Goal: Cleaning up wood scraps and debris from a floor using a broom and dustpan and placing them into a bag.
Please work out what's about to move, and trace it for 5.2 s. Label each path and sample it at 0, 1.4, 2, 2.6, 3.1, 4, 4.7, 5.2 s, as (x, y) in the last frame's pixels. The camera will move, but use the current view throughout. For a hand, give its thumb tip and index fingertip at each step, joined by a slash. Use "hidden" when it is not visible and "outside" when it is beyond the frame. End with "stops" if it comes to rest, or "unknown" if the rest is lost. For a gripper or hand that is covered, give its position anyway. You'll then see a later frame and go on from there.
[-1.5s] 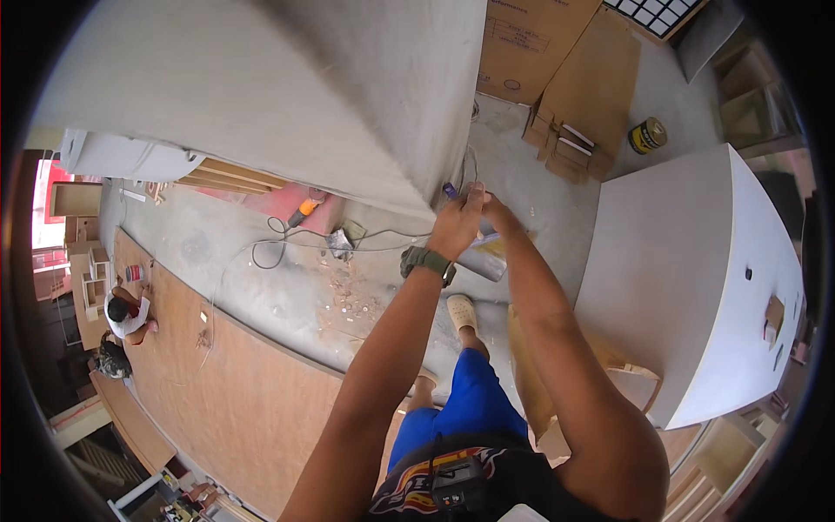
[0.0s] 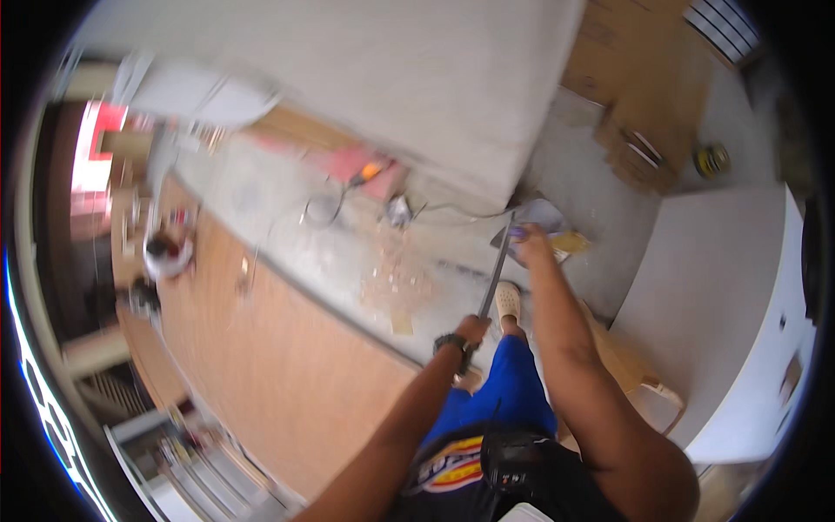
yellow-handled broom: (541, 238) (356, 315) (280, 268) (252, 265) (233, 264) (236, 245) (241, 244) (231, 243)
long-handled metal dustpan: (519, 235) (322, 416) (277, 347) (257, 307) (260, 312) (259, 306) (252, 308) (236, 298)
left hand: (492, 325)/(483, 330) (369, 457)/(369, 465) (297, 396)/(296, 404) (271, 357)/(268, 362) (272, 357)/(269, 363) (266, 358)/(263, 362) (258, 348)/(255, 352) (243, 334)/(241, 331)
right hand: (517, 235)/(518, 235) (415, 327)/(425, 320) (312, 274)/(321, 272) (264, 253)/(269, 251) (245, 244)/(250, 240) (254, 239)/(258, 235) (254, 224)/(257, 219) (244, 223)/(243, 220)

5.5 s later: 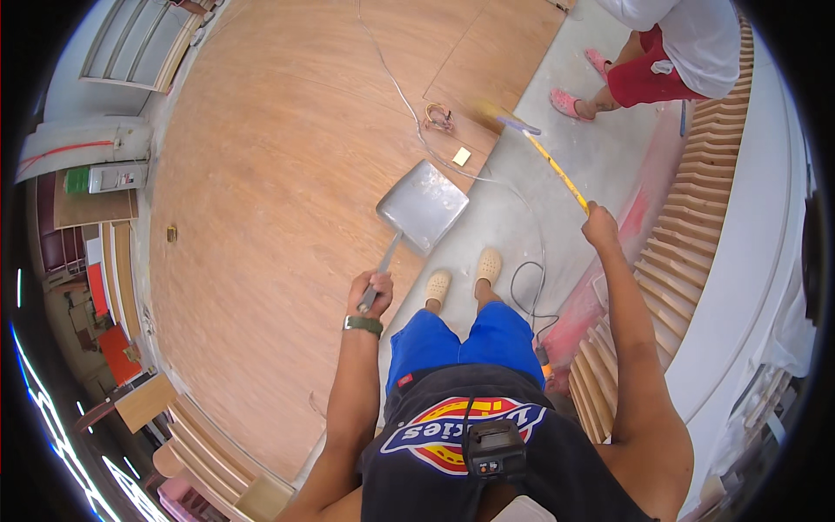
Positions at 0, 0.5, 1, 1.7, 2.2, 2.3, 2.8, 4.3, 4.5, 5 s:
yellow-handled broom: (538, 146) (510, 193) (483, 209) (479, 281) (482, 300) (483, 314) (442, 388) (406, 436) (393, 440) (410, 434)
long-handled metal dustpan: (423, 207) (413, 208) (432, 207) (463, 244) (482, 288) (486, 301) (521, 410) (513, 509) (495, 514) (461, 487)
small pale wood block: (462, 157) (446, 179) (429, 202) (443, 216) (455, 234) (458, 239) (504, 276) (521, 341) (518, 343) (497, 339)
left hand: (377, 267)/(378, 272) (377, 229)/(372, 233) (367, 236)/(371, 243) (353, 239)/(363, 252) (352, 253)/(364, 269) (355, 255)/(365, 270) (415, 275)/(418, 290) (488, 302)/(473, 313) (475, 304)/(462, 314) (452, 312)/(437, 320)
right hand: (592, 218)/(591, 209) (605, 246)/(594, 233) (537, 270)/(536, 257) (467, 345)/(467, 348) (456, 348)/(450, 351) (446, 358)/(438, 360) (394, 406)/(388, 404) (334, 420)/(328, 417) (332, 425)/(333, 424) (363, 421)/(370, 421)

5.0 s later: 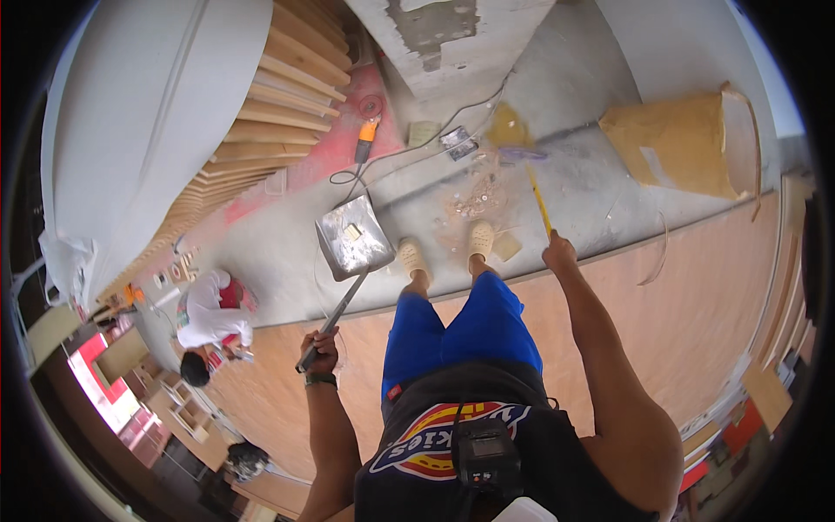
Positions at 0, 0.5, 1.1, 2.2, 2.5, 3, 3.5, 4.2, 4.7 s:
yellow-handled broom: (534, 180) (540, 201) (534, 187) (586, 186) (597, 142) (534, 186) (491, 134) (481, 158) (522, 207)
long-handled metal dustpan: (354, 238) (363, 251) (363, 247) (384, 234) stops
black power cord: (420, 146) (420, 146) (420, 146) (428, 163) (427, 150) (439, 127) (458, 126) (457, 122) (416, 105)
small pale wood block: (352, 232) (363, 246) (365, 243) (386, 235) stops
left hand: (313, 331)/(335, 325) (330, 343)/(342, 343) (368, 362)/(367, 364) (436, 160)/(432, 157) (443, 140)/(442, 135) (453, 120)/(451, 115) (461, 126)/(461, 118) (449, 123)/(449, 120) (409, 106)/(411, 101)
right hand: (552, 247)/(553, 235) (606, 291)/(603, 268) (595, 287)/(598, 267) (599, 294)/(603, 298) (602, 237)/(609, 229) (586, 278)/(590, 263) (542, 210)/(543, 194) (546, 223)/(545, 207) (609, 277)/(608, 262)

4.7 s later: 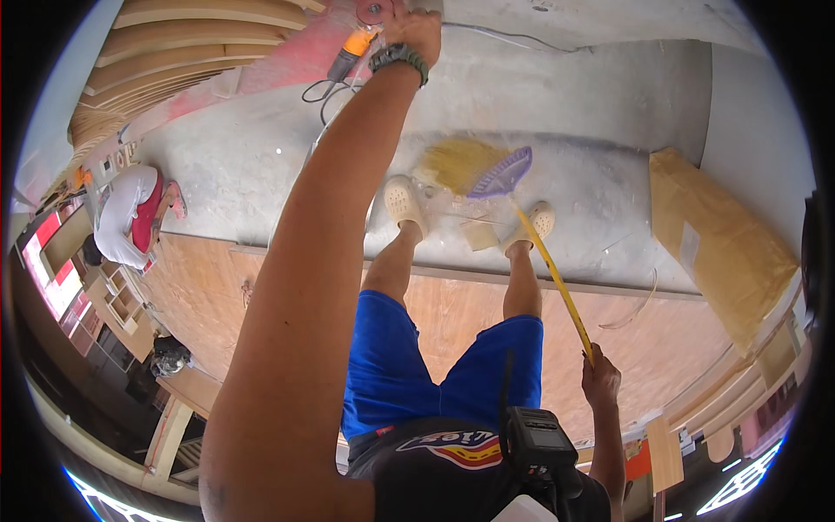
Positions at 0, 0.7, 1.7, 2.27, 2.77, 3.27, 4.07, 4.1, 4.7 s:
yellow-handled broom: (524, 219) (498, 206) (503, 182) (409, 211) (479, 273) (475, 277) (541, 245) (541, 246) (640, 172)
long-handled metal dustpan: (332, 189) (332, 189) (335, 279) (410, 345) (483, 360) (512, 349) (504, 315) (504, 316) (511, 328)
black power cord: (437, 25) (444, 113) stops
small pale wood block: (338, 184) (338, 184) (340, 259) (409, 311) (477, 332) (507, 322) (498, 291) (497, 293) (501, 302)
left hand: (424, 24)/(430, 19) (231, 269)/(220, 262) (406, 415)/(407, 407) (530, 462)/(526, 450) (581, 439)/(578, 431) (590, 424)/(588, 418) (564, 398)/(566, 394) (563, 399)/(565, 395) (568, 414)/(572, 408)
right hand: (586, 359)/(594, 342) (605, 323)/(607, 305) (626, 207)/(620, 194) (499, 185)/(491, 175) (607, 251)/(607, 236) (545, 257)/(554, 255) (618, 245)/(623, 230) (623, 244)/(627, 229) (713, 189)/(715, 178)

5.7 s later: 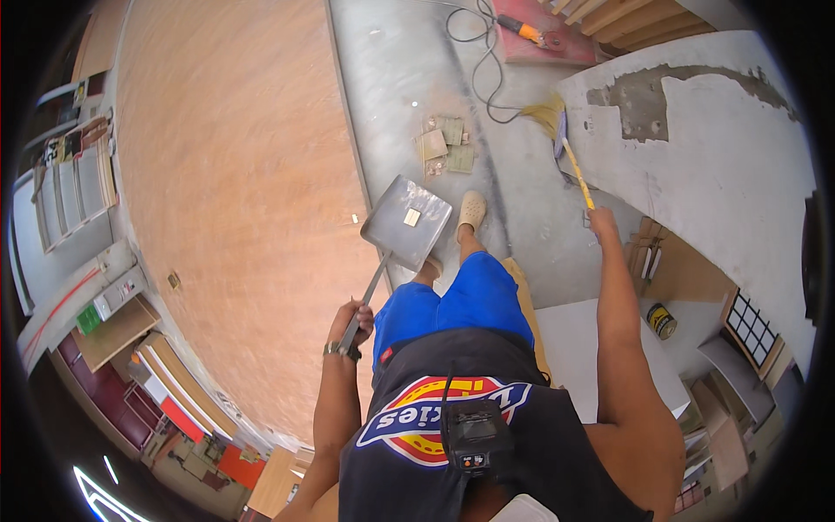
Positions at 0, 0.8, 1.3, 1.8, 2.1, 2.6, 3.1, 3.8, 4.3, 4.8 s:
yellow-handled broom: (570, 154) (530, 207) (456, 83) (424, 169) (413, 189) (523, 217) (451, 210) (442, 79) (426, 82) (427, 132)
long-handled metal dustpan: (406, 223) (411, 167) (405, 165) (394, 175) (392, 178) (404, 174) (407, 171) (395, 172) (405, 218) (404, 248)
small pale wood block: (412, 218) (418, 163) (410, 161) (402, 168) hidden hidden hidden hidden hidden hidden
tan sandpaper piece: (432, 144) (432, 144) (432, 144) (407, 153) (393, 159) (398, 158) (400, 156) (395, 175) (409, 237) (416, 252)
greenish sandpaper piece: (459, 159) (459, 159) (459, 159) (424, 173) (404, 182) (407, 178) (407, 176) (410, 190) (432, 237) (437, 246)
dark silvery sandpaper square: (434, 143) (434, 143) (434, 143) (434, 143) (434, 143) (434, 143) (430, 150) (424, 159) (416, 202) (417, 219)
pile of wood chips and sawdust: (441, 147) (441, 147) (441, 147) (430, 164) (423, 175) (425, 178) (419, 192) (425, 187) (441, 226) (444, 236)
left hand: (363, 301)/(362, 309) (397, 191)/(392, 194) (397, 206)/(395, 209) (393, 212)/(393, 211) (390, 222)/(391, 224) (380, 219)/(376, 221) (392, 210)/(390, 212) (395, 250)/(391, 255) (439, 291)/(436, 297) (449, 306)/(451, 313)
right hand: (587, 211)/(592, 215) (573, 280)/(577, 288) (510, 160)/(512, 143) (441, 227)/(448, 219) (446, 264)/(451, 250) (510, 272)/(516, 265) (473, 284)/(476, 267) (517, 130)/(510, 113) (478, 87)/(472, 83) (524, 121)/(506, 110)

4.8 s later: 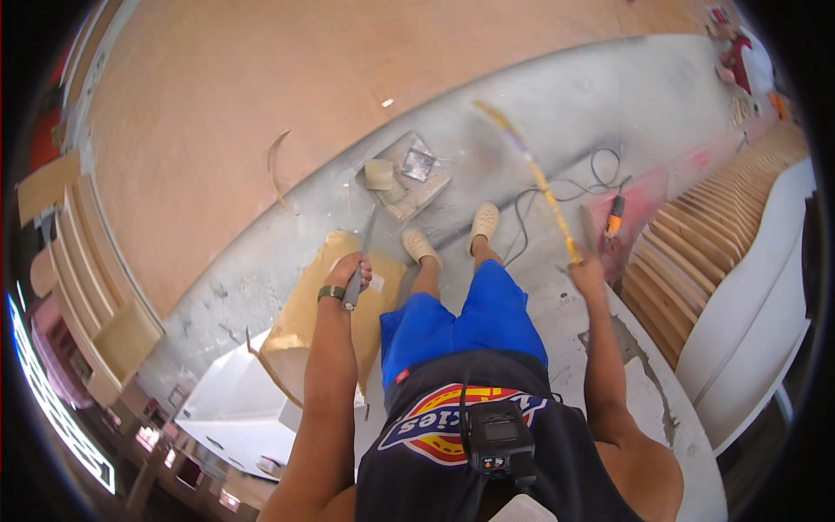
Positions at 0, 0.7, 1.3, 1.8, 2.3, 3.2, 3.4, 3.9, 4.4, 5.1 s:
yellow-handled broom: (535, 170) (453, 219) (567, 211) (451, 257) (424, 190) (287, 184) (305, 185) (370, 145) (380, 135) (287, 208)
long-handled metal dustpan: (404, 177) (389, 198) (389, 219) (380, 223) (362, 225) (379, 211) (382, 215) (422, 198) (419, 198) (414, 199)
tan sandpaper piece: (378, 174) (373, 187) (374, 200) (368, 211) (370, 213) (445, 206) (444, 205) (454, 192) stops
greenish sandpaper piece: (390, 191) (385, 204) (384, 218) hidden hidden hidden hidden hidden hidden hidden
dark silvery sandpaper square: (417, 164) (411, 187) (405, 206) hidden hidden hidden hidden hidden hidden hidden
pile of wood chips and sawdust: (410, 197) (400, 213) (400, 226) (394, 228) (396, 213) (434, 182) (431, 180) (446, 167) (447, 166) (440, 166)
left hand: (366, 254)/(362, 261) (384, 241)/(381, 245) (358, 272)/(354, 277) (374, 263)/(370, 268) (378, 273)/(377, 277) (473, 201)/(478, 202) (436, 202)/(440, 202) (470, 175)/(475, 175) (481, 178)/(489, 180) (467, 168)/(474, 166)
right hand: (573, 264)/(575, 244) (509, 290)/(506, 268) (571, 263)/(574, 256) (500, 319)/(498, 301) (549, 247)/(534, 216) (290, 156)/(294, 154) (309, 146)/(311, 144) (371, 49)/(362, 63) (382, 65)/(381, 68) (294, 169)/(296, 166)

